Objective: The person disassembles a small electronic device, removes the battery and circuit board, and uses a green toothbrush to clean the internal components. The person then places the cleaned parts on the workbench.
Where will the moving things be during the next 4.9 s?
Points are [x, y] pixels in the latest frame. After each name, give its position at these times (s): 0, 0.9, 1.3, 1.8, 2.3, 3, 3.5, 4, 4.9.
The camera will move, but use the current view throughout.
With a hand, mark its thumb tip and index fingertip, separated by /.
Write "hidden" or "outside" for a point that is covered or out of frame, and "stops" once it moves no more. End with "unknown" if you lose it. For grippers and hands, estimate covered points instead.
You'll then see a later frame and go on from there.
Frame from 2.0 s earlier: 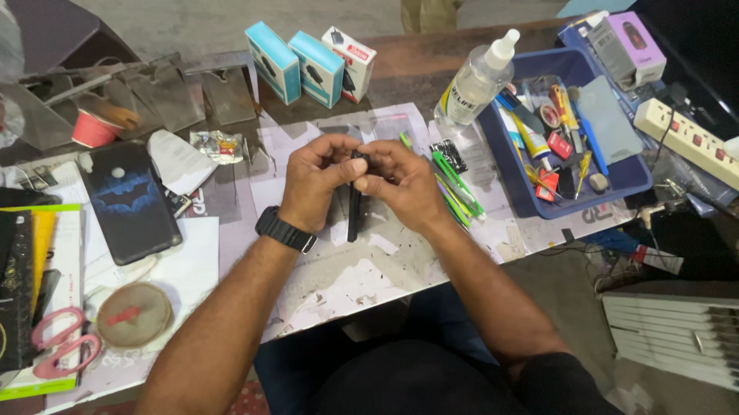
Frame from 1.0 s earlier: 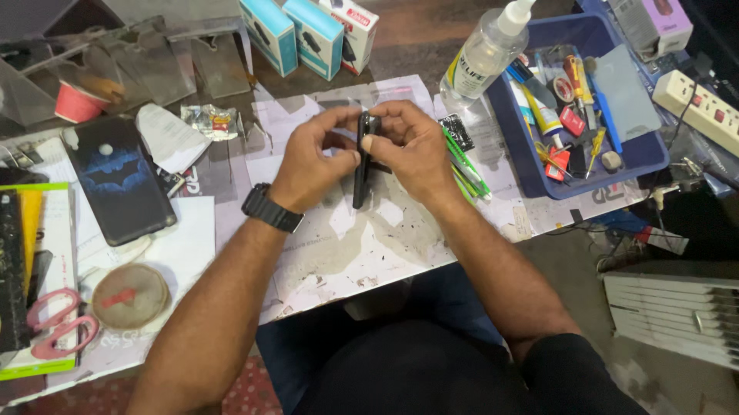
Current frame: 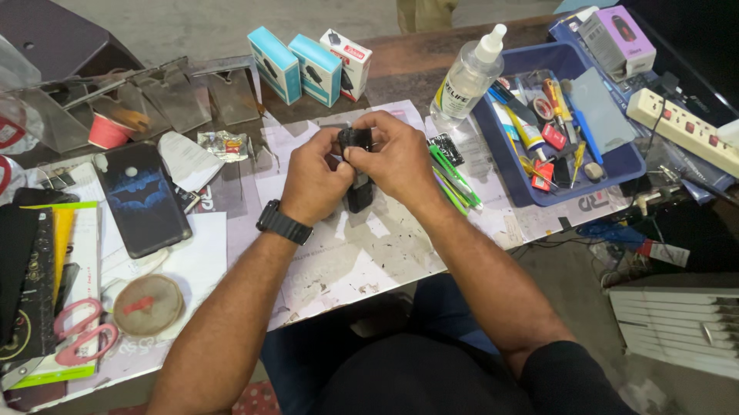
black phone front housing with keypad: [356, 173] [357, 166] [359, 166] [360, 161] [359, 161] [360, 164] [360, 167] [366, 179] [392, 162]
black phone rear frame: [360, 171] [361, 164] [362, 165] [363, 160] [362, 159] [363, 162] [365, 166] [371, 179] [397, 162]
left hand: [347, 163]/[351, 138] [351, 171]/[354, 160] [352, 172]/[352, 163] [354, 178]/[358, 164] [360, 172]/[357, 163] [359, 170]/[357, 164] [349, 164]/[352, 132] [364, 187]/[361, 144] [389, 204]/[412, 186]
right hand: [351, 152]/[355, 131] [352, 143]/[358, 124] [353, 142]/[360, 123] [352, 138]/[364, 116] [350, 140]/[361, 116] [350, 143]/[361, 116] [355, 152]/[358, 118] [370, 187]/[380, 147] [406, 166]/[391, 126]

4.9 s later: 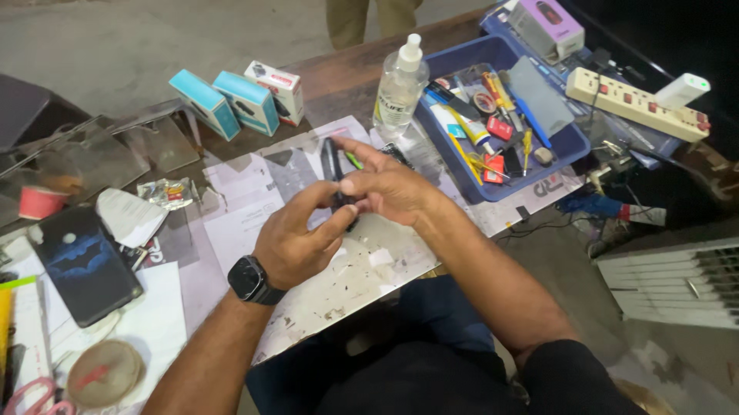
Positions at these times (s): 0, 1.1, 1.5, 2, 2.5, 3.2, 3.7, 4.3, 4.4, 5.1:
black phone front housing with keypad: [335, 184] [312, 205] [311, 207] [312, 211] [320, 214] [316, 216] [312, 210] [314, 211] [315, 211] [323, 208]
black phone rear frame: [339, 184] [317, 203] [319, 203] [319, 208] [326, 211] [323, 211] [319, 205] [337, 188] [345, 179] [343, 174]
left hand: [338, 228]/[351, 208] [308, 210]/[306, 173] [302, 209]/[313, 186] [302, 206]/[302, 171] [307, 202]/[310, 183] [302, 194]/[312, 178] [303, 202]/[307, 166] [297, 210]/[307, 166] [297, 208]/[307, 167] [305, 204]/[304, 172]
right hand: [349, 186]/[333, 146] [319, 224]/[301, 153] [314, 224]/[297, 154] [319, 231]/[299, 167] [323, 232]/[307, 171] [314, 229]/[295, 168] [315, 224]/[293, 162] [342, 199]/[323, 161] [357, 186]/[331, 164] [356, 172]/[340, 161]

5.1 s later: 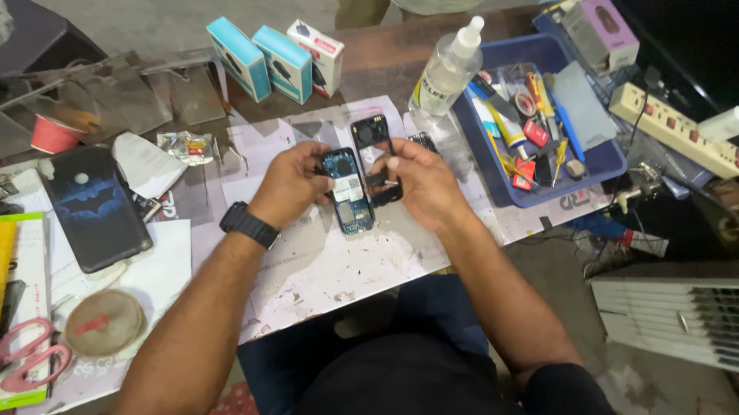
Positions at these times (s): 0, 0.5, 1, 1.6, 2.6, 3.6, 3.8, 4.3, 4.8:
black phone front housing with keypad: [348, 191] [330, 185] [330, 175] [288, 141] [280, 134] [294, 150] [293, 148] [289, 144] [274, 145]
black phone rear frame: [376, 160] [386, 185] [380, 185] [384, 187] [300, 237] [300, 237] [300, 237] [300, 237] [271, 248]
blue circuit board with screen: [348, 191] [331, 184] [332, 175] [291, 139] [285, 132] [294, 150] [293, 148] [290, 144] [280, 142]
flat dark metal pry tool: hidden [354, 184] [354, 184] [354, 184] [368, 175] [373, 167] [372, 178] [433, 148] [449, 168]
left hand: [330, 185]/[334, 152] [314, 167]/[321, 146] [312, 162]/[316, 138] [260, 132]/[258, 107] [250, 121]/[244, 96] [265, 137]/[265, 110] [262, 136]/[263, 109] [264, 132]/[260, 103] [247, 133]/[245, 104]
right hand: [391, 160]/[376, 147] [391, 185]/[391, 161] [338, 230]/[354, 182] [378, 205]/[386, 196] [371, 181]/[373, 177] [381, 173]/[376, 162] [378, 177]/[369, 167] [444, 163]/[440, 152] [289, 269]/[303, 245]

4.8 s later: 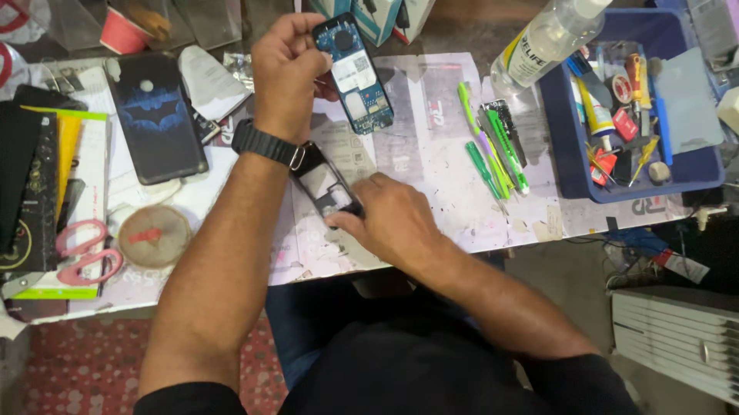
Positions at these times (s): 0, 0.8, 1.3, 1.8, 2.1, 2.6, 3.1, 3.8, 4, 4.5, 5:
black phone front housing with keypad: [353, 74] [400, 109] [396, 112] [396, 110] [396, 111] [380, 105] [385, 122] [402, 142] stops
black phone rear frame: [327, 188] [345, 181] stops
blue circuit board with screen: [353, 74] [430, 100] [426, 104] [420, 103] [421, 106] [436, 101] [446, 113] [421, 110] [411, 108] [396, 105] [377, 110]
left hand: [322, 55]/[325, 21] [400, 101]/[402, 87] [407, 95]/[390, 86] [413, 94]/[390, 78] [410, 93]/[390, 79] [379, 72]/[392, 72] [384, 93]/[379, 99] [388, 60]/[395, 68] [390, 73]/[389, 69] [382, 64]/[400, 55] [376, 72]/[379, 57]
right hand: [338, 214]/[356, 191] [403, 155]/[422, 109] [397, 173]/[410, 115] [405, 168]/[406, 120] [411, 166]/[411, 119] [453, 141]/[426, 109] [463, 148]/[432, 126] [432, 154]/[414, 121] [439, 135]/[405, 118] [412, 145]/[410, 108] [382, 186]/[408, 147]

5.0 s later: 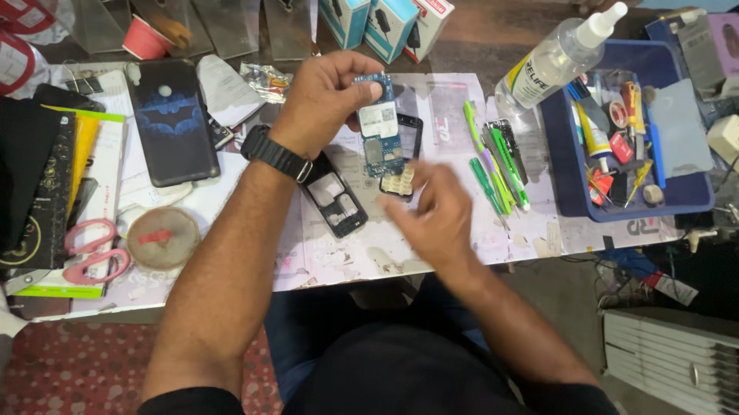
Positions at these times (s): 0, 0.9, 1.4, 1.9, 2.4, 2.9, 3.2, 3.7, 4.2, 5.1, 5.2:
black phone rear frame: [333, 197] [333, 197] [333, 197] [348, 152] [370, 166] [377, 163] stops
blue circuit board with screen: [379, 124] [344, 132] [328, 84] [319, 91] [317, 171] [342, 178] stops
left hand: [377, 89]/[380, 75] [353, 96]/[357, 84] [307, 43]/[310, 30] [311, 47]/[316, 34] [323, 141]/[315, 125] [332, 154]/[307, 134] [345, 194]/[325, 196] [304, 228]/[298, 241] [337, 227]/[324, 243] [346, 229]/[333, 246] [345, 230]/[333, 246]
right hand: [379, 197]/[405, 160] [380, 174]/[400, 153] [383, 164]/[402, 137] [351, 204]/[357, 184] [363, 207]/[372, 193] [381, 225]/[383, 213] [377, 228]/[380, 208] [377, 230]/[387, 224] [375, 257]/[367, 247] [392, 219]/[420, 187] [390, 221]/[427, 180]

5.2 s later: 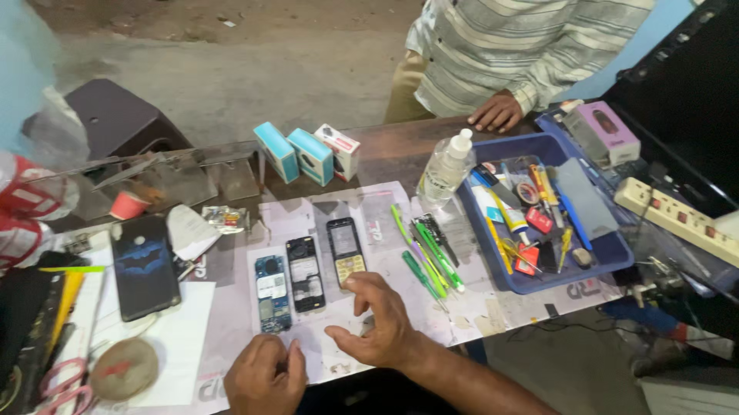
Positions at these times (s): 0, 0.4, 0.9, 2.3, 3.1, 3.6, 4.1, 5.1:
left hand: [293, 343]/[281, 362] [299, 343]/[284, 363] [298, 337]/[284, 358] [310, 242]/[303, 247] [281, 239]/[268, 244] [271, 233]/[260, 228] [266, 245]/[257, 239] [277, 249]/[266, 247]
right hand: [326, 328]/[345, 286] [318, 341]/[319, 318] [337, 304]/[345, 289] [356, 231]/[378, 206] [428, 248]/[428, 234] [436, 272]/[433, 256] [351, 284]/[358, 276] [318, 327]/[302, 234]

